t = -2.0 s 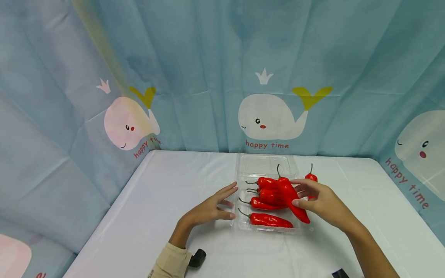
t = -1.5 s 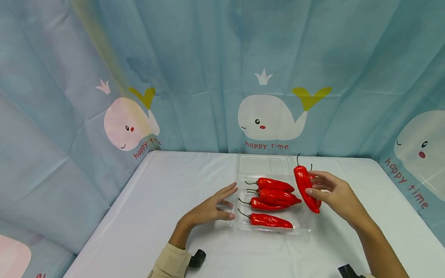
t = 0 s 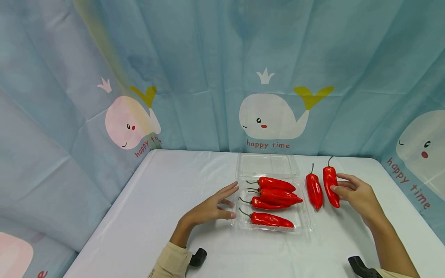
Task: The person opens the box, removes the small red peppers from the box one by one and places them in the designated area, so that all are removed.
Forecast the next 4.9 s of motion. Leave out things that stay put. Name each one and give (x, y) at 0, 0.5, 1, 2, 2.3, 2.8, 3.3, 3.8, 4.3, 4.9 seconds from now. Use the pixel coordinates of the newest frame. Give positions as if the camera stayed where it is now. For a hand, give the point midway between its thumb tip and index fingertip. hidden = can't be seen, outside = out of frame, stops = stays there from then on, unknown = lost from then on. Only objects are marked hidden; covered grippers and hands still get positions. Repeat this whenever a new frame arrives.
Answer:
right hand: (333, 181) (335, 187) (335, 190) (338, 183) (334, 178) (318, 177) (300, 181) (290, 187) (284, 192) (277, 198)

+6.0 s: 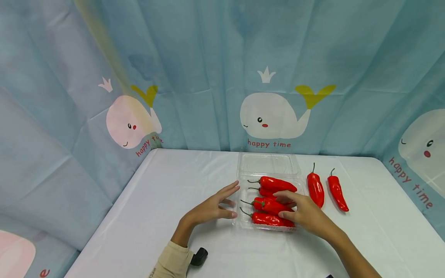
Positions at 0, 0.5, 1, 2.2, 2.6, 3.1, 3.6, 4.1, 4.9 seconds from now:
plump red pepper: (277, 208) (277, 207) (276, 207) (292, 198) (305, 191) (321, 186) (331, 185) (343, 184) (356, 187)
right hand: (273, 207) (272, 210) (272, 210) (286, 190) (303, 181) (321, 176) (332, 176) (345, 176) (362, 181)

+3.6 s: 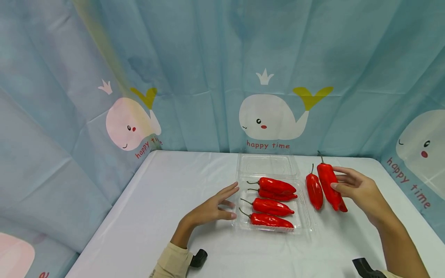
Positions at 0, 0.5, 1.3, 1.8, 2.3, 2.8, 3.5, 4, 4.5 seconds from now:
plump red pepper: (330, 185) (341, 184) (354, 188) (355, 192) (354, 194) stops
right hand: (330, 176) (343, 176) (361, 181) (362, 187) (362, 190) (363, 191) (363, 182) (350, 175) (332, 174)

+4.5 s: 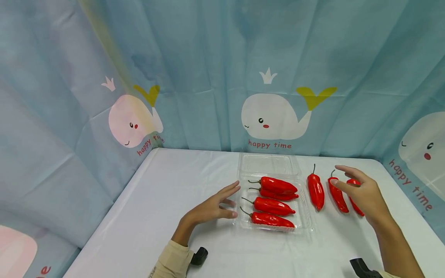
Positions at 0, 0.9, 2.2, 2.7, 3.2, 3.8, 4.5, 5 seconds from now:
plump red pepper: (278, 185) (278, 185) (278, 185) (277, 190) (277, 189) (282, 187) (304, 182) (325, 181)
right hand: (334, 174) (308, 175) (277, 187) (275, 188) (274, 190) (280, 185) (304, 177) (326, 176)

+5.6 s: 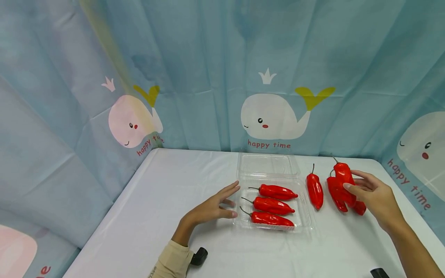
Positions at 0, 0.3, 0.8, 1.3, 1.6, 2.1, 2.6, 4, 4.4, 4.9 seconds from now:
plump red pepper: (345, 182) (357, 184) (373, 191) (377, 197) (379, 200) stops
right hand: (348, 178) (361, 180) (379, 185) (385, 193) (386, 196) (386, 200) (386, 196) (332, 185) (315, 189) (299, 194)

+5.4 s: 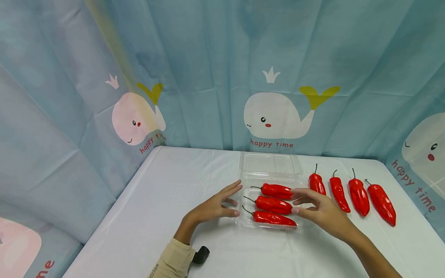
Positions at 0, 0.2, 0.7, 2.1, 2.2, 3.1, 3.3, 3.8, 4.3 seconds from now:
long red pepper: (274, 219) (274, 219) (274, 219) (272, 217) (273, 218) (277, 205) (281, 200) (292, 197) (306, 201)
right hand: (289, 203) (283, 207) (274, 213) (267, 219) (268, 219) (274, 203) (278, 196) (292, 188) (306, 191)

